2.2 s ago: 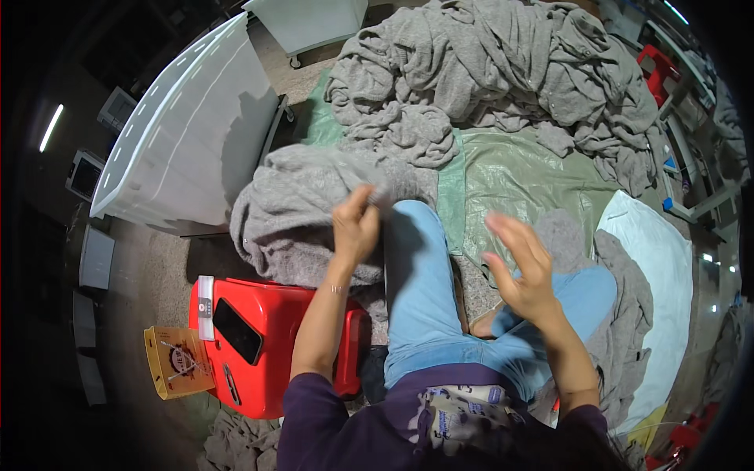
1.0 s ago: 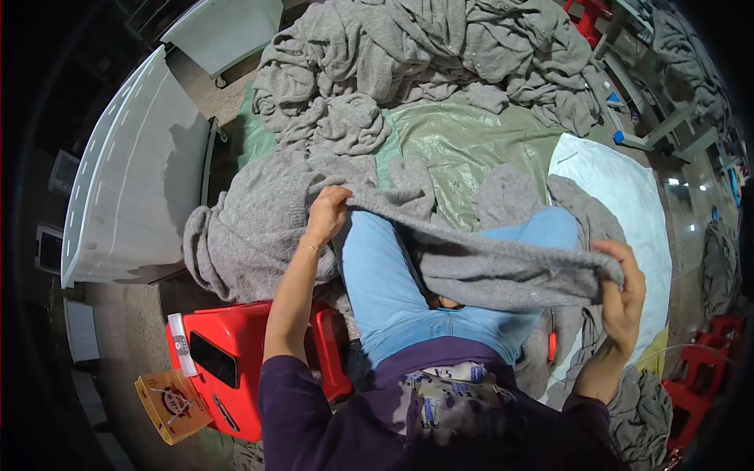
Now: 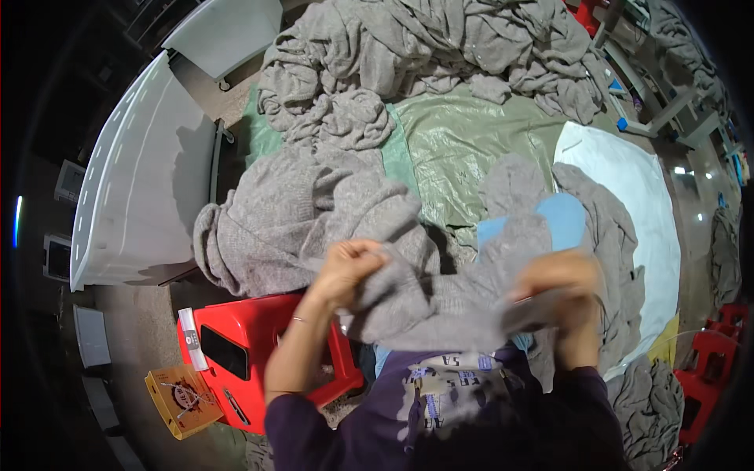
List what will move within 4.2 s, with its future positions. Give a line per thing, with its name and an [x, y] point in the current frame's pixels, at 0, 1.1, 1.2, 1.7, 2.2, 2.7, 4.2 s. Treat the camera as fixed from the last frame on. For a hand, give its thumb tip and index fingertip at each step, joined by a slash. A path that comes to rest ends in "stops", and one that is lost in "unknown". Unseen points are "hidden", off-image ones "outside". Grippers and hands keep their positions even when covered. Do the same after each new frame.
grey knit cardigan: [424, 288] [452, 269] [442, 254] [414, 259] [417, 257] [392, 259] [394, 269]
left hand: [377, 253]/[379, 248] [397, 255]/[390, 249] [418, 251]/[412, 246] [419, 273]/[424, 269] [422, 279]/[419, 269] [433, 285]/[439, 276] [230, 329]/[196, 340]
right hand: [545, 301]/[541, 291] [425, 284]/[419, 274] [437, 288]/[435, 274] [442, 291]/[444, 277] [443, 289]/[443, 276] [456, 288]/[457, 282] [451, 257]/[456, 251]

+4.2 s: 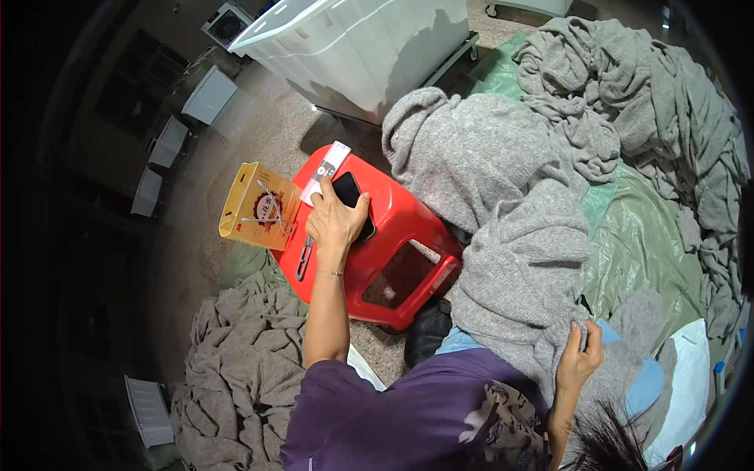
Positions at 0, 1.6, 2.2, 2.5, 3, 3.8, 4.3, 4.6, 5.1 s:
grey knit cardigan: [536, 288] [531, 289] [533, 272] [540, 299] [530, 270] [541, 271] [559, 297] [563, 298] [561, 314]
left hand: [364, 198]/[323, 178] [322, 216]/[320, 204] [563, 338]/[567, 316] [540, 295]/[536, 283] [578, 323]/[577, 320] [551, 323]/[553, 317] [552, 315]/[555, 308] [545, 300]/[549, 296] [553, 289]/[552, 292]
right hand: [578, 324]/[584, 324] [575, 322]/[580, 323] [578, 335]/[584, 326] [595, 339]/[598, 327] [599, 357]/[616, 326] [564, 328]/[563, 333] [555, 330]/[560, 335] [554, 344]/[572, 329] [596, 374]/[607, 358]

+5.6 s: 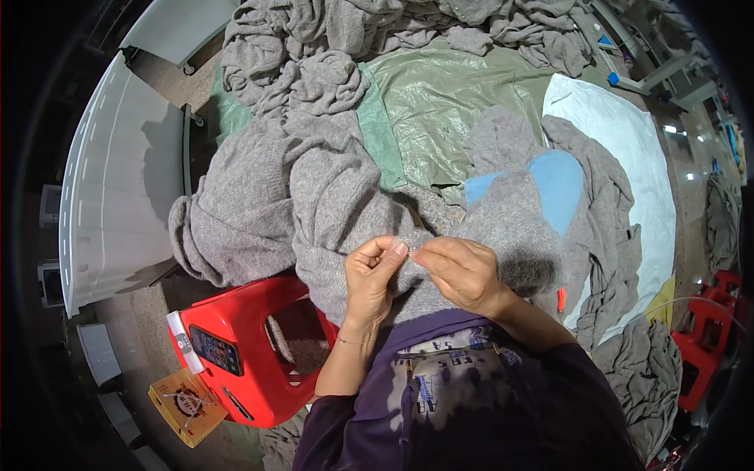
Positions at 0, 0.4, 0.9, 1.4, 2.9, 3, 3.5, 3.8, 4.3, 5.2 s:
grey knit cardigan: [389, 226] [389, 231] [388, 233] [391, 238] [385, 233] [396, 249] [386, 226] [387, 223] [380, 226] [402, 227]
left hand: [403, 248]/[404, 245] [403, 259]/[397, 252] [403, 271]/[391, 264] [401, 269]/[392, 268] [395, 263]/[391, 258] [364, 260]/[357, 255] [410, 259]/[409, 241] [405, 254]/[405, 240] [401, 251]/[398, 242] [383, 257]/[383, 253]
right hand: [429, 261]/[420, 254] [428, 260]/[421, 245] [428, 280]/[416, 267] [418, 292]/[427, 282] [433, 257]/[431, 245] [462, 234]/[456, 223] [437, 247]/[431, 237] [421, 233]/[423, 235] [409, 256]/[424, 251] [400, 277]/[396, 267]

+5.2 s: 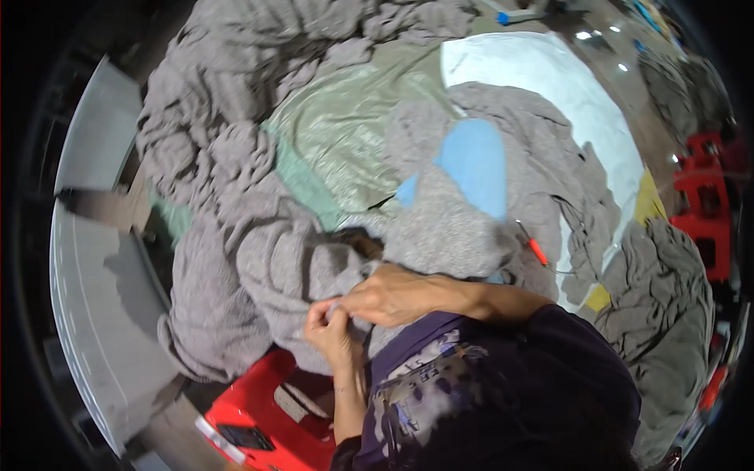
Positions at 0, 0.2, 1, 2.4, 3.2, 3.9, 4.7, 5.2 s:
grey knit cardigan: [342, 271] [344, 274] [331, 282] [326, 284] [344, 288] [314, 286] [326, 276] [325, 275]
left hand: [340, 303]/[337, 300] [332, 301]/[331, 294] [346, 299]/[348, 297] [354, 309]/[349, 304] [331, 318]/[319, 315] [365, 334]/[359, 330] [343, 292]/[332, 286] [344, 292]/[335, 287]
right hand: [357, 318]/[350, 311] [383, 301]/[377, 281] [374, 306]/[357, 304] [381, 301]/[355, 294] [400, 262]/[385, 257] [372, 314]/[359, 300] [348, 290]/[352, 283] [348, 289]/[350, 282]

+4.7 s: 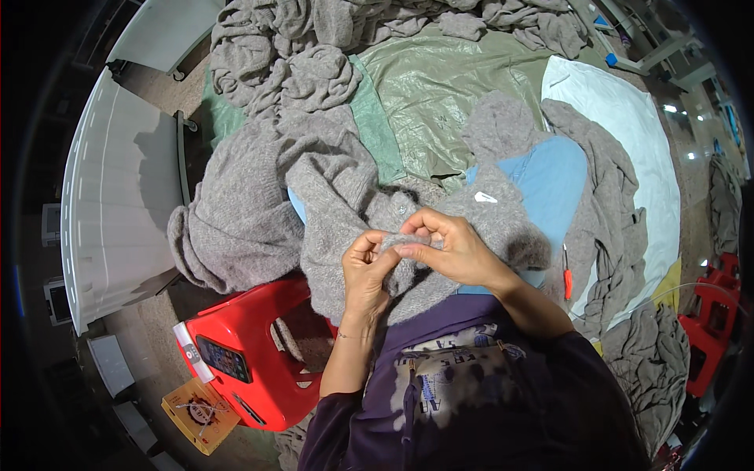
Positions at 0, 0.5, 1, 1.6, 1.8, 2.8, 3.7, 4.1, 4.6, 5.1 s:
left hand: [398, 246]/[390, 236] [398, 247]/[391, 239] [364, 252]/[365, 243] [393, 252]/[392, 247] [400, 254]/[397, 248] [399, 266]/[396, 259] [396, 263]/[395, 259] [399, 262]/[398, 257] [397, 263]/[401, 250] [344, 256]/[345, 241]
right hand: [407, 247]/[412, 241] [408, 245]/[412, 239] [463, 236]/[460, 224] [451, 261]/[441, 252] [427, 264]/[423, 262] [424, 278]/[423, 270] [424, 281]/[427, 273] [418, 267]/[426, 266] [435, 256]/[429, 251] [509, 199]/[509, 176]

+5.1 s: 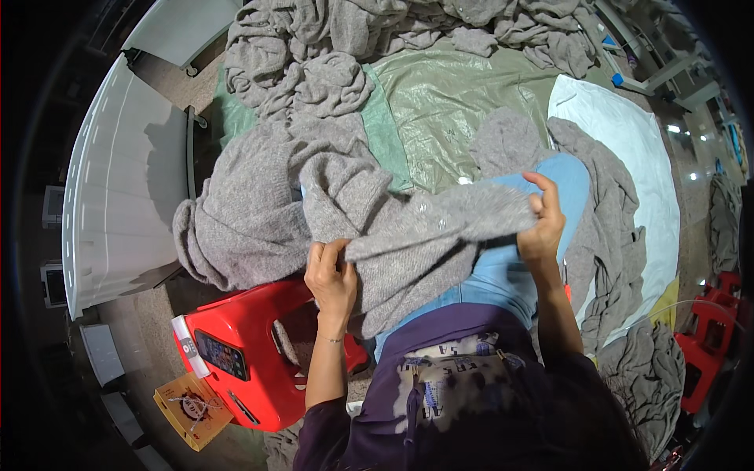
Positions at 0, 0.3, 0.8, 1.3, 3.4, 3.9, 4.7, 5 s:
grey knit cardigan: [401, 241] [409, 244] [416, 47] outside hidden hidden hidden hidden
grey knit cardigan: hidden [251, 205] [251, 205] [251, 205] [405, 191] [396, 224] [423, 217] [467, 267]
left hand: [350, 260]/[353, 246] [457, 340]/[471, 335] [340, 211]/[339, 207] [313, 232]/[271, 223] [345, 208]/[342, 195] [372, 208]/[373, 192] [339, 250]/[341, 232] [265, 297]/[269, 289]
right hand: [514, 213]/[515, 190] [484, 301]/[470, 296] unknown

